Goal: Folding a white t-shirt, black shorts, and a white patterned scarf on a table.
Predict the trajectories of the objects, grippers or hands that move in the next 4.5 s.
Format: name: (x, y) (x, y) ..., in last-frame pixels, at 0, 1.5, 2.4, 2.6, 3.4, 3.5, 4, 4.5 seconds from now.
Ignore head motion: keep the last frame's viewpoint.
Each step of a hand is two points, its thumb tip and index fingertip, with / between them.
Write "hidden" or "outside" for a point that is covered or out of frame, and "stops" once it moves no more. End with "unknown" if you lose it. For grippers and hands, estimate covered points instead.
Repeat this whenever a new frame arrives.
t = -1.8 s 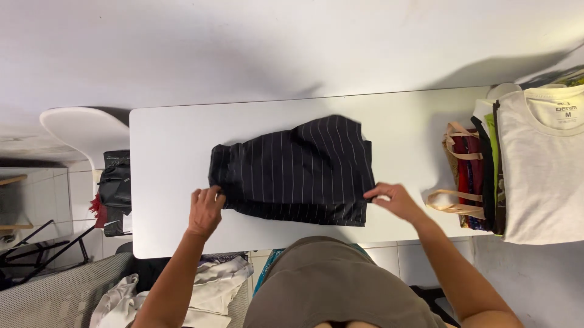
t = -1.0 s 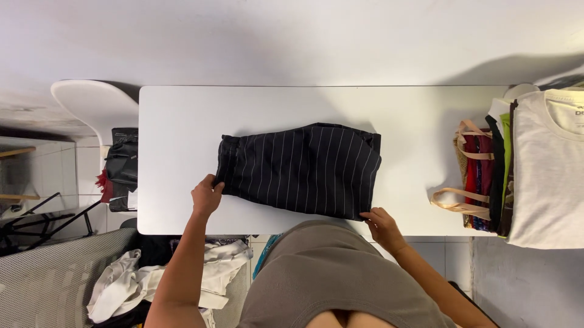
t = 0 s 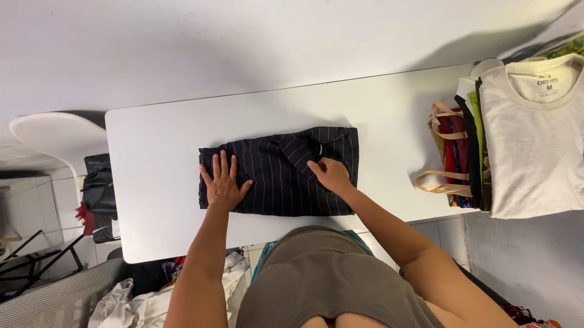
black pinstriped shorts: (279, 175) (281, 170) (282, 165) (284, 163) (289, 138) (287, 134) (293, 144) (291, 142)
left hand: (251, 181)/(233, 156) (251, 179)/(233, 154) (250, 178)/(231, 153) (245, 182)/(230, 152) (238, 174)/(236, 144) (238, 170)/(235, 140) (218, 173)/(227, 156) (261, 160)/(254, 134)
right hand: (307, 167)/(318, 170) (321, 163)/(327, 165) (342, 158)/(359, 152) (341, 196)/(353, 173) (364, 156)/(365, 153) (366, 145)/(366, 143) (373, 170)/(371, 167) (338, 159)/(339, 143)

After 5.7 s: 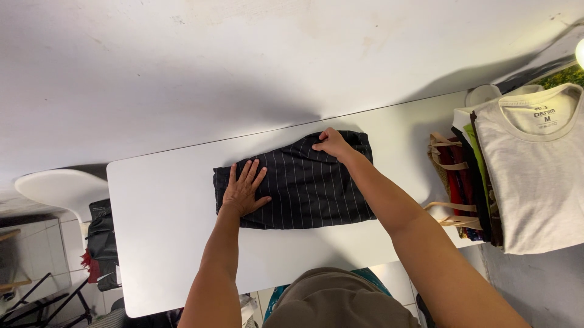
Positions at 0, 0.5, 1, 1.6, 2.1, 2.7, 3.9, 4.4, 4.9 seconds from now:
black pinstriped shorts: (296, 185) (297, 183) (298, 185) (297, 183) (297, 181) (296, 192) (310, 192) (305, 193) (308, 203)
left hand: (270, 198)/(264, 168) (270, 198)/(264, 168) (270, 198)/(264, 168) (270, 198)/(264, 168) (270, 198)/(264, 168) (269, 210)/(261, 179) (306, 158)/(296, 146) (300, 161)/(297, 150) (298, 190)/(302, 190)
right hand: (314, 144)/(322, 137) (361, 126)/(367, 126) (372, 128)/(375, 130) (366, 133)/(362, 137) (366, 151)/(378, 131) (341, 197)/(359, 172) (365, 154)/(361, 146) (367, 151)/(364, 138) (375, 171)/(374, 170)

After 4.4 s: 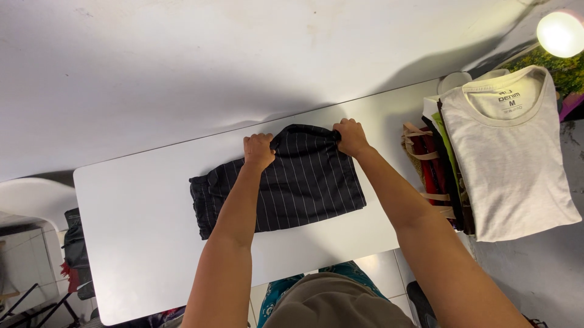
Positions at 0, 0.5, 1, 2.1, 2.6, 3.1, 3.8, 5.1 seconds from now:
black pinstriped shorts: (280, 185) (280, 194) (279, 196) (276, 195) (275, 193) (276, 197) (273, 204) (217, 220)
left hand: (274, 153)/(270, 142) (271, 181)/(274, 182) (228, 183)/(230, 167) (245, 195)/(249, 185) (253, 183)/(238, 171) (253, 187)/(223, 174) (303, 184)/(283, 169) (204, 208)/(185, 192)
right hand: (341, 140)/(336, 127) (345, 158)/(344, 157) (318, 175)/(314, 166) (317, 175)/(319, 167) (326, 182)/(330, 160) (332, 176)/(351, 160) (333, 185)/(346, 173) (230, 229)/(230, 208)

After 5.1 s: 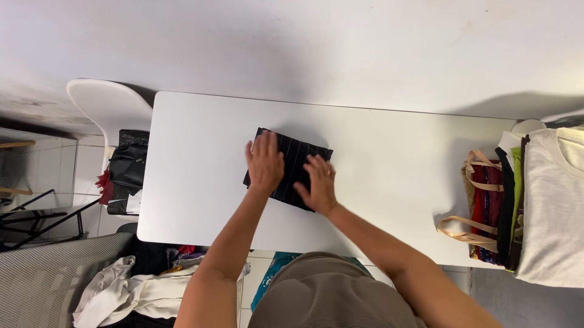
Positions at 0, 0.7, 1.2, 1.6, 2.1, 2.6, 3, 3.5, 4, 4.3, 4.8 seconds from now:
black pinstriped shorts: (289, 170) (293, 167) (298, 172) (342, 170) (497, 197) outside outside outside outside outside outside
left hand: (280, 156)/(270, 135) (296, 166)/(287, 141) (298, 171)/(291, 149) (315, 157)/(305, 139) (437, 161)/(438, 157) outside (563, 194)/(576, 182) outside (581, 232)/outside outside (521, 207)/(526, 170)
right hand: (297, 184)/(306, 163) (315, 180)/(325, 164) (310, 176)/(315, 159) (351, 174)/(353, 143) (517, 228)/(521, 200) outside outside (539, 247)/outside (541, 243)/outside (540, 240)/outside (505, 203)/(540, 171)

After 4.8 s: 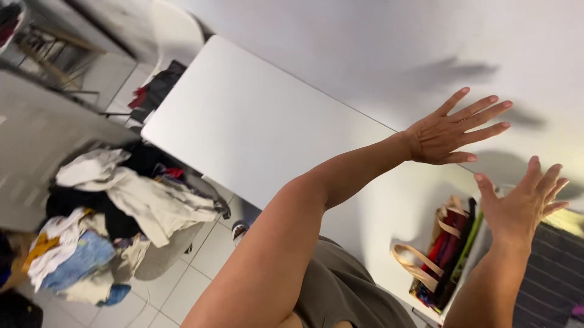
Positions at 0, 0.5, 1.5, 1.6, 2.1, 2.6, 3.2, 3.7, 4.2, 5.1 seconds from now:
white patterned scarf: (57, 246) (57, 246) (57, 246) (57, 246) (57, 246) outside outside outside outside (287, 82)
left hand: (475, 167)/(505, 128) (343, 110)/(339, 65) (106, 202)/(79, 193) (109, 212)/(86, 204) (127, 231)/(111, 226) (119, 235)/(96, 233) outside outside outside (144, 57)/(146, 60)
right hand: (474, 177)/(535, 159) (370, 108)/(403, 69) (125, 207)/(115, 184) (136, 218)/(123, 203) (160, 232)/(140, 238) (99, 218)/(90, 218) (50, 202)/(40, 157) (48, 158)/(45, 154) (54, 160)/(54, 147) (413, 101)/(414, 84)

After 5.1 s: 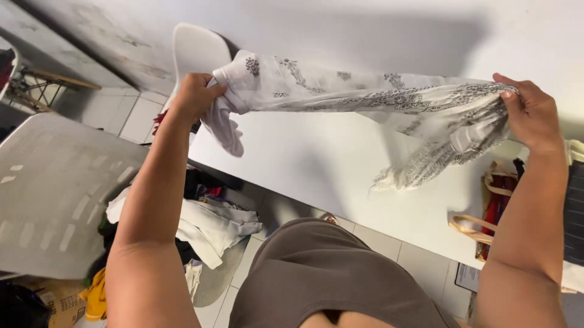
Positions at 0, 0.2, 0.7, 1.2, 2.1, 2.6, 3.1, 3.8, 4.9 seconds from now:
white patterned scarf: (370, 97) (371, 104) (365, 140) (372, 140) (395, 135) (388, 142) (407, 140) (402, 142) (396, 137)
left hand: (225, 86)/(223, 91) (242, 91)/(237, 95) (271, 152)/(254, 135) (260, 126)/(259, 127) (305, 132)/(310, 132) (352, 116)/(356, 107) (351, 124)/(353, 105) (386, 134)/(373, 124) (372, 80)/(379, 94)
right hand: (497, 98)/(493, 85) (501, 124)/(488, 111) (416, 162)/(420, 149) (309, 150)/(301, 140) (323, 111)/(325, 109) (356, 97)/(347, 83) (436, 69)/(430, 53) (440, 52)/(436, 48) (405, 87)/(400, 73)

